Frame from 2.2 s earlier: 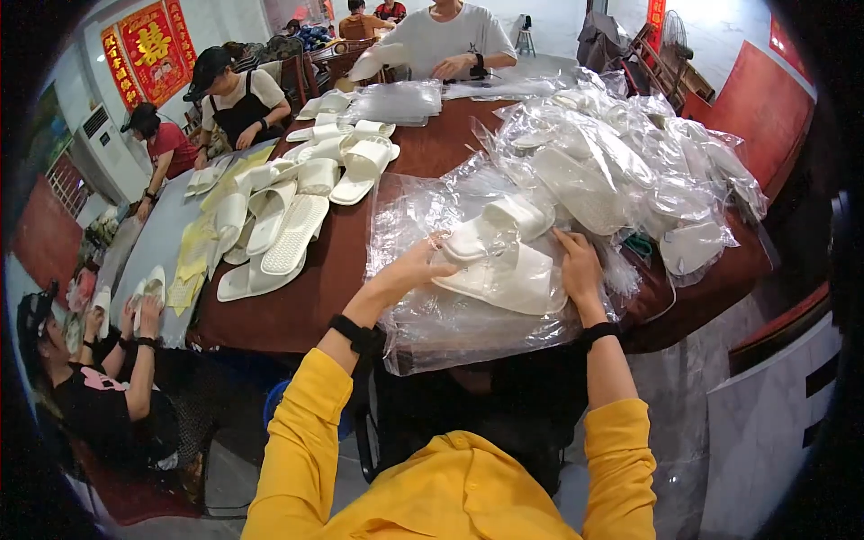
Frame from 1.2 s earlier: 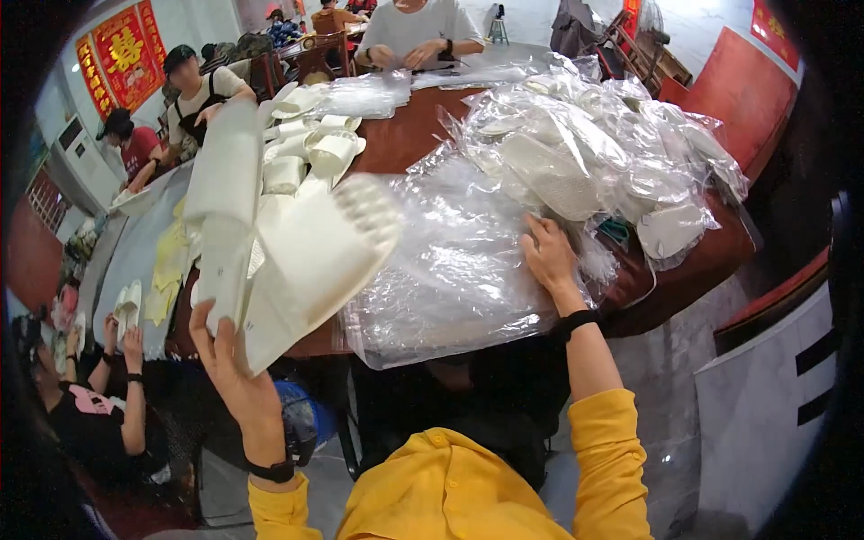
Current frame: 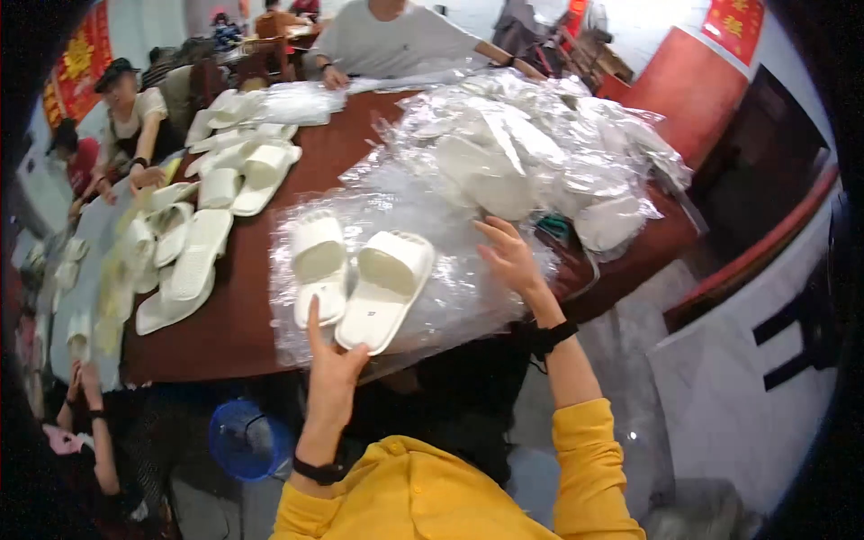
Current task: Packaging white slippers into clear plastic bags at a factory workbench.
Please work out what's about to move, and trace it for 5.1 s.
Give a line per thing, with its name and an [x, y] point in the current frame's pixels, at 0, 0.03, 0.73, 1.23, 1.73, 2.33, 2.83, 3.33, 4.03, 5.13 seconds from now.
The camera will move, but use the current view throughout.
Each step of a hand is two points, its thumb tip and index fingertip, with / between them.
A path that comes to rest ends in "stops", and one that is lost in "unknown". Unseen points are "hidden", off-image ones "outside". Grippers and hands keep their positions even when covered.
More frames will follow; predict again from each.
thin clear plastic tie: hidden hidden [557, 267] [634, 311] [581, 332] [459, 367] [415, 375] [355, 295] [397, 225] [402, 221]
left hand: [369, 348]/[324, 297] [370, 350]/[327, 297] [388, 349]/[383, 315] [393, 342]/[379, 303] [388, 349]/[384, 312] [373, 386]/[376, 377] [332, 372]/[329, 368] [330, 327]/[323, 324] [335, 294]/[327, 294] [345, 286]/[332, 266]
right hand: [489, 246]/[487, 222] [496, 246]/[493, 221] [558, 271]/[560, 264] [672, 328]/[674, 318] [570, 362]/[562, 360] [562, 365]/[549, 348] [483, 324]/[480, 320] [390, 268]/[385, 266] [443, 220]/[423, 212] [418, 202]/[410, 200]

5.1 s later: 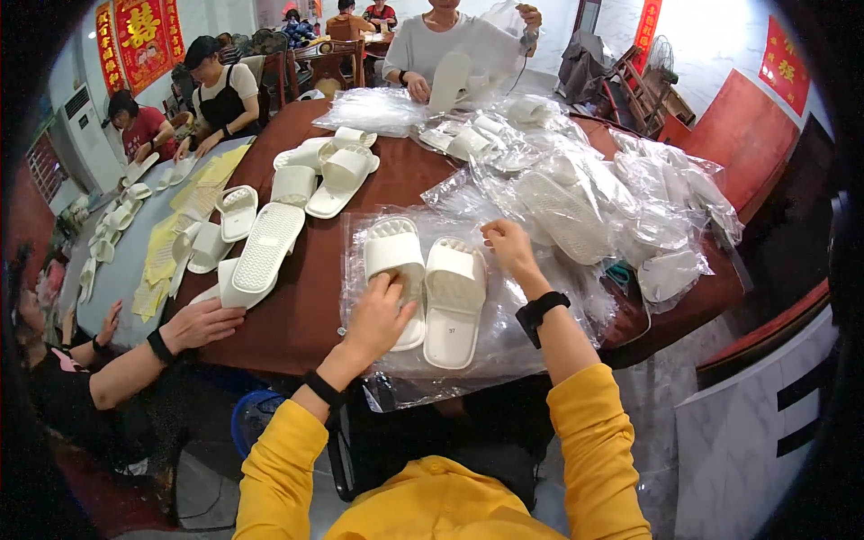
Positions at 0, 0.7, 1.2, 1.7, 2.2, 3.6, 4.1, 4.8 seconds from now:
thin clear plastic tie: [475, 248] [465, 239] [426, 232] [427, 244] [418, 240] [426, 247] [428, 248] [410, 228]
left hand: [413, 305]/[402, 283] [420, 309]/[407, 271] [430, 311]/[418, 266] [421, 304]/[420, 284] [416, 238]/[420, 230] [419, 242]/[422, 242] [422, 242]/[420, 242] [401, 217]/[402, 219]
right hand: [491, 231]/[483, 228] [477, 225]/[473, 223] [440, 235]/[419, 216] [442, 236]/[428, 223] [436, 243]/[420, 235] [431, 240]/[431, 235] [432, 243]/[435, 239] [508, 261]/[505, 253]

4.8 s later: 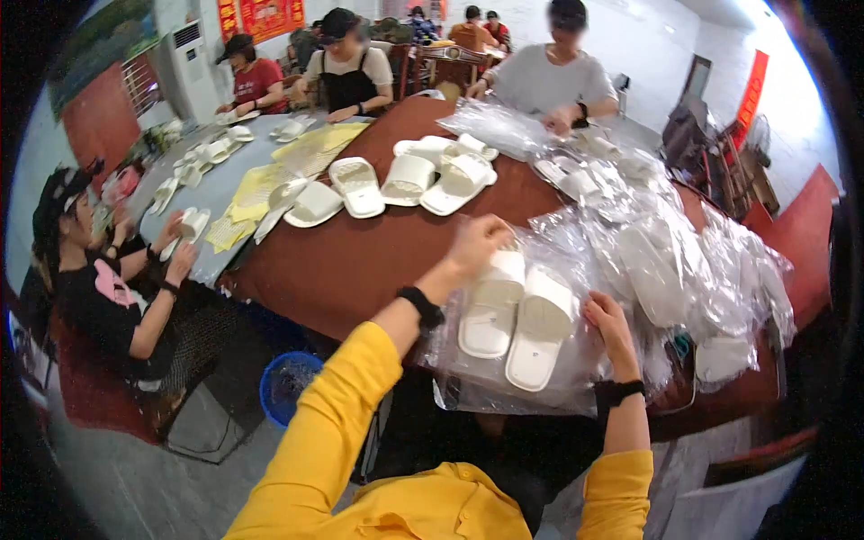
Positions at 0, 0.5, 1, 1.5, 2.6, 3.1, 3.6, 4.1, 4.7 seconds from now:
pair of white slippers: [517, 313] [364, 220] [364, 220] [364, 220] [364, 220] [364, 220] [364, 220] hidden hidden
pair of white slippers: [651, 273] [651, 273] [651, 273] [647, 271] [558, 300] [561, 304] [555, 315] [560, 309] [553, 307]
clear plastic bag: [647, 269] [647, 269] [647, 269] [641, 267] [544, 291] [547, 298] [541, 311] [550, 312] [538, 311]
left hand: [510, 234]/[510, 237] [253, 164]/[246, 149] [490, 345]/[504, 330] [500, 353]/[510, 333] [496, 343]/[500, 320] [466, 270]/[451, 247] [447, 344]/[469, 317] [455, 344]/[462, 301] [508, 289]/[527, 249]
right hand: [590, 303]/[588, 295] [567, 291]/[565, 278] [595, 298]/[593, 289] [680, 288]/[672, 296] [629, 322]/[619, 295] [609, 320]/[616, 302] [612, 323]/[621, 306] [616, 318]/[633, 289] [611, 318]/[614, 300]

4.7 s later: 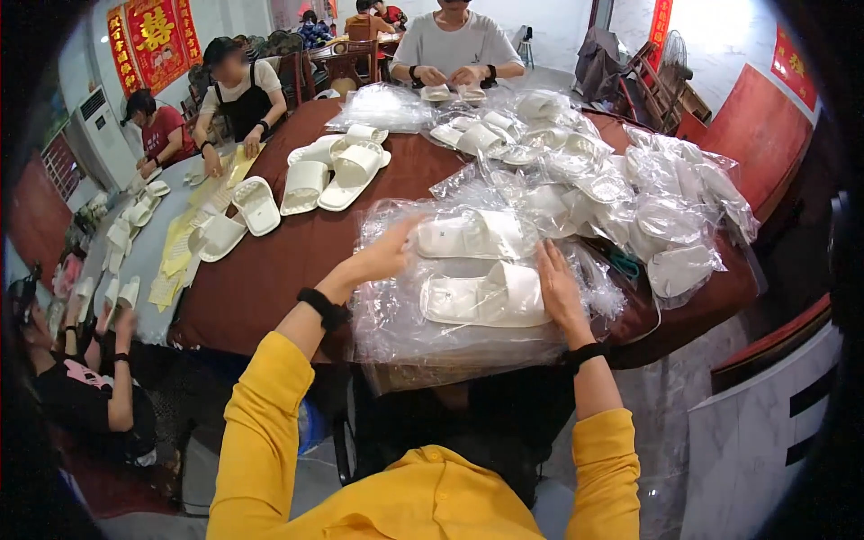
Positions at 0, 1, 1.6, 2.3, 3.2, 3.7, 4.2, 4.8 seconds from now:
pair of white slippers: [481, 267] [483, 277] [377, 273] [411, 239] [442, 270] [434, 272] stops
clear plastic bag: [459, 277] hidden [470, 287] [490, 289] stops
left hand: [423, 263]/[433, 219] [443, 275]/[429, 255] [316, 275]/[316, 263] [354, 289]/[343, 275] [445, 360]/[449, 300] [442, 352]/[450, 309] [453, 354]/[444, 298] [457, 354]/[448, 298]

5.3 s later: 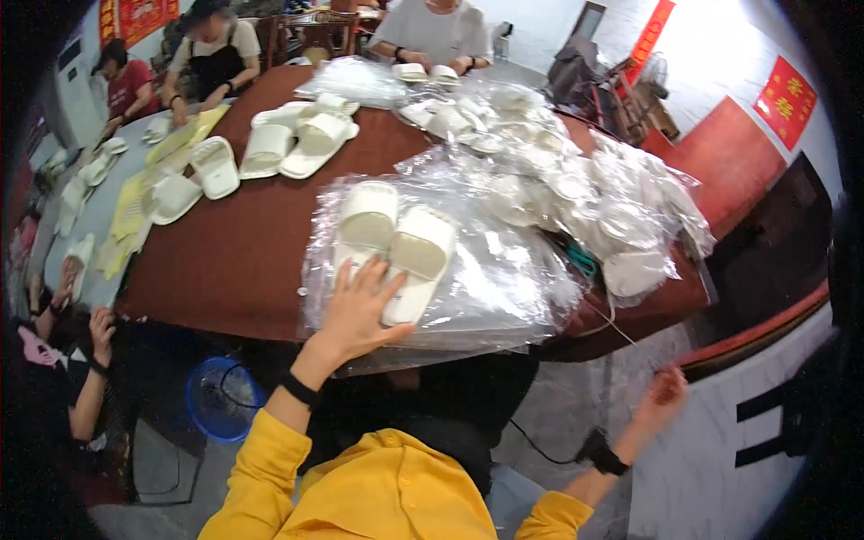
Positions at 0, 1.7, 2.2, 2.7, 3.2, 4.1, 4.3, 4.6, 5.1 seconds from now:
thin clear plastic tie: [618, 328] [432, 325] [402, 285] [394, 250] [438, 242] [438, 220] [438, 219] [423, 202] [370, 192]
left hand: [411, 327]/[402, 273] [328, 317]/[342, 302] [369, 304]/[383, 296] [371, 259]/[369, 254] [369, 267]/[361, 263] [354, 267]/[345, 263] [360, 260]/[354, 252] [374, 273]/[373, 242] [390, 271]/[379, 236]
right hand: [681, 390]/[678, 381] [534, 342]/[524, 327] [409, 292]/[418, 259] [396, 274]/[415, 256] [471, 255]/[467, 242] [451, 218]/[447, 224] [452, 218]/[452, 220] [434, 190]/[423, 186] [377, 191]/[366, 185]

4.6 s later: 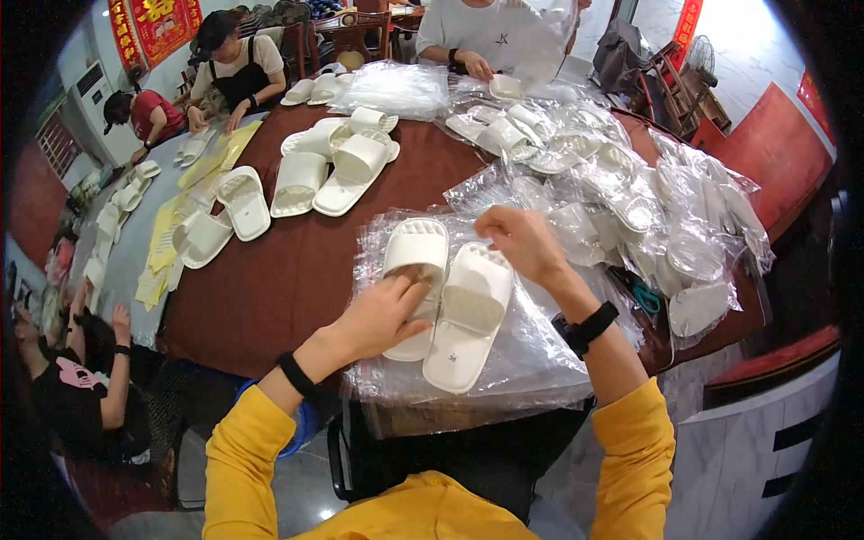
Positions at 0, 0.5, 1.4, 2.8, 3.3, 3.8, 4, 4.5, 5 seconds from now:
pair of white slippers: [441, 300] [441, 300] [441, 300] [441, 300] [441, 300] [441, 300] [441, 300] [448, 303] [236, 249]
thin clear plastic tie: [479, 243] [420, 226] [420, 225] [432, 230] [431, 231] [428, 234] [434, 235] [425, 228] hidden
left hand: [425, 324]/[424, 289] [443, 319]/[431, 277] [399, 246]/[410, 231] [424, 237]/[426, 235] [422, 236]/[427, 236] [420, 239]/[422, 238] [429, 235]/[430, 236] [417, 219]/[419, 223] [173, 234]/[159, 226]
right hand: [492, 229]/[479, 223] [427, 224]/[415, 215] [434, 234]/[428, 221] [442, 227]/[439, 223] [441, 229]/[437, 224] [434, 238]/[437, 235] [438, 235]/[441, 230] [524, 275]/[523, 252] [507, 282]/[508, 256]

